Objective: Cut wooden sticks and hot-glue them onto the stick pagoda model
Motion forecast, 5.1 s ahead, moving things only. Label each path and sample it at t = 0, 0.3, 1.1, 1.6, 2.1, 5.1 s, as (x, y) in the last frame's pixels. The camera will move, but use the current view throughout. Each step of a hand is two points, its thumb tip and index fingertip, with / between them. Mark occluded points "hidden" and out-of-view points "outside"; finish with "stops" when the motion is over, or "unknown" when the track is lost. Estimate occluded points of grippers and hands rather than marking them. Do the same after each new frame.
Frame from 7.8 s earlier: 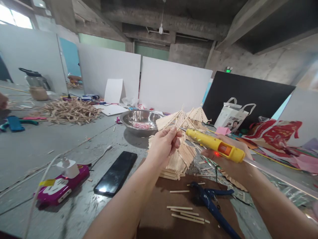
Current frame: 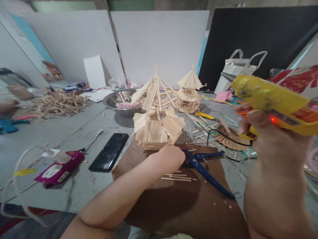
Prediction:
thin wooden stick: (171, 161) (171, 161) (171, 161) (171, 161) hidden (151, 105)
left hand: (178, 162)/(178, 165) (177, 162)/(177, 163) (175, 169)/(176, 170) (167, 157)/(166, 159) (176, 166)/(178, 164) (141, 107)/(145, 112)
right hand: (249, 109)/(255, 110) (245, 108)/(248, 110) (245, 110)/(252, 114) stops

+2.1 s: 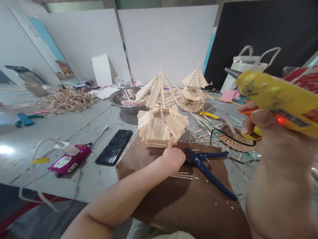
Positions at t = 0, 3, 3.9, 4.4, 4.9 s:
yellow hot glue gun: (279, 104) hidden (235, 116) stops
left hand: (178, 163)/(179, 162) (144, 104)/(149, 109) (144, 103)/(146, 113) (145, 103)/(145, 113) (140, 104)/(146, 112)

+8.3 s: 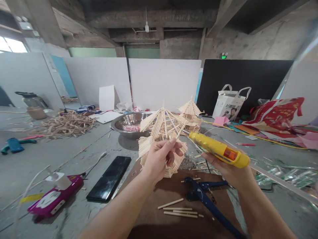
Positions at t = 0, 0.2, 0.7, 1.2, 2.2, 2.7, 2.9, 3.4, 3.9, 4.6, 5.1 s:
yellow hot glue gun: (218, 149) (216, 151) (212, 153) (213, 153) (230, 142) (193, 125) (178, 123) (167, 120) (166, 121) (191, 123) (192, 127)
thin wooden stick: (181, 130) (180, 130) (179, 130) (180, 130) (182, 132) (150, 123) (149, 124) (150, 124) (149, 125) (152, 124) (154, 124)
left hand: (175, 140)/(180, 148) (175, 140)/(181, 148) (174, 139)/(179, 147) (175, 139)/(179, 148) (175, 140)/(179, 150) (143, 128)/(146, 139) (144, 129)/(149, 139) (144, 129)/(149, 138) (144, 130)/(149, 139) (149, 132)/(151, 143) (151, 132)/(153, 143)
right hand: (204, 154)/(207, 155) (203, 157)/(207, 158) (200, 159)/(205, 159) (200, 159)/(204, 159) (215, 146)/(218, 150) (184, 133)/(189, 137) (173, 133)/(182, 136) (165, 129)/(173, 131) (164, 130)/(171, 131) (184, 133)/(192, 135) (184, 135)/(189, 136)

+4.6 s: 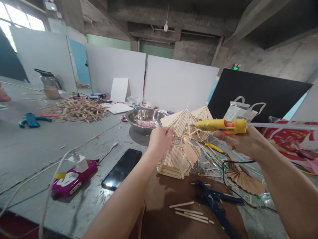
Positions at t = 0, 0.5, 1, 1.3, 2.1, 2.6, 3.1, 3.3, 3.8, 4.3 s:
yellow hot glue gun: (221, 127) (226, 131) (227, 134) (228, 135) (229, 137) (212, 122) (203, 123) (201, 126) (204, 123) (205, 120)
left hand: (174, 129)/(174, 140) (175, 129)/(174, 141) (175, 129)/(176, 139) (176, 129)/(175, 138) (176, 129)/(177, 134) (176, 129)/(176, 135) (176, 129)/(176, 136) (176, 129)/(176, 136) stops
right hand: (213, 135)/(219, 139) (217, 137)/(220, 139) (219, 138)/(215, 133) (222, 142)/(212, 136) (226, 146)/(214, 142) (204, 127)/(207, 131) (198, 128)/(196, 126) (196, 131)/(194, 127) (199, 128)/(199, 127) (197, 125)/(199, 128)

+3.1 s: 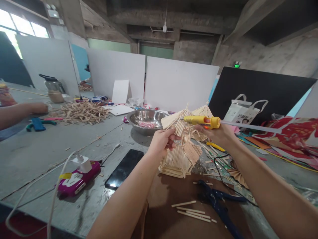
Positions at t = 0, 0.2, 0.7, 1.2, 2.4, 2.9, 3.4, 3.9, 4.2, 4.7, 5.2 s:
yellow hot glue gun: (203, 122) (201, 125) (204, 122) (204, 119) (202, 121) (258, 138) outside outside outside outside outside
thin wooden stick: (184, 204) (184, 204) (184, 204) (184, 204) (184, 204) (184, 204) (190, 202) (195, 200) (197, 204) (203, 210) (201, 209)
left hand: (176, 128)/(176, 136) (176, 128)/(177, 136) (176, 129)/(176, 135) (176, 129)/(177, 133) (174, 130)/(176, 134) (172, 127)/(174, 149) (211, 213)/(207, 212) (194, 198)/(188, 203) (194, 202)/(194, 205) (199, 214)/(196, 211) (198, 217)/(197, 215)
right hand: (198, 127)/(196, 126) (195, 130)/(194, 126) (199, 127)/(199, 126) (197, 125)/(200, 127) (196, 126)/(201, 131) (245, 139)/(241, 142) outside outside outside outside/(307, 176) outside/(298, 162)

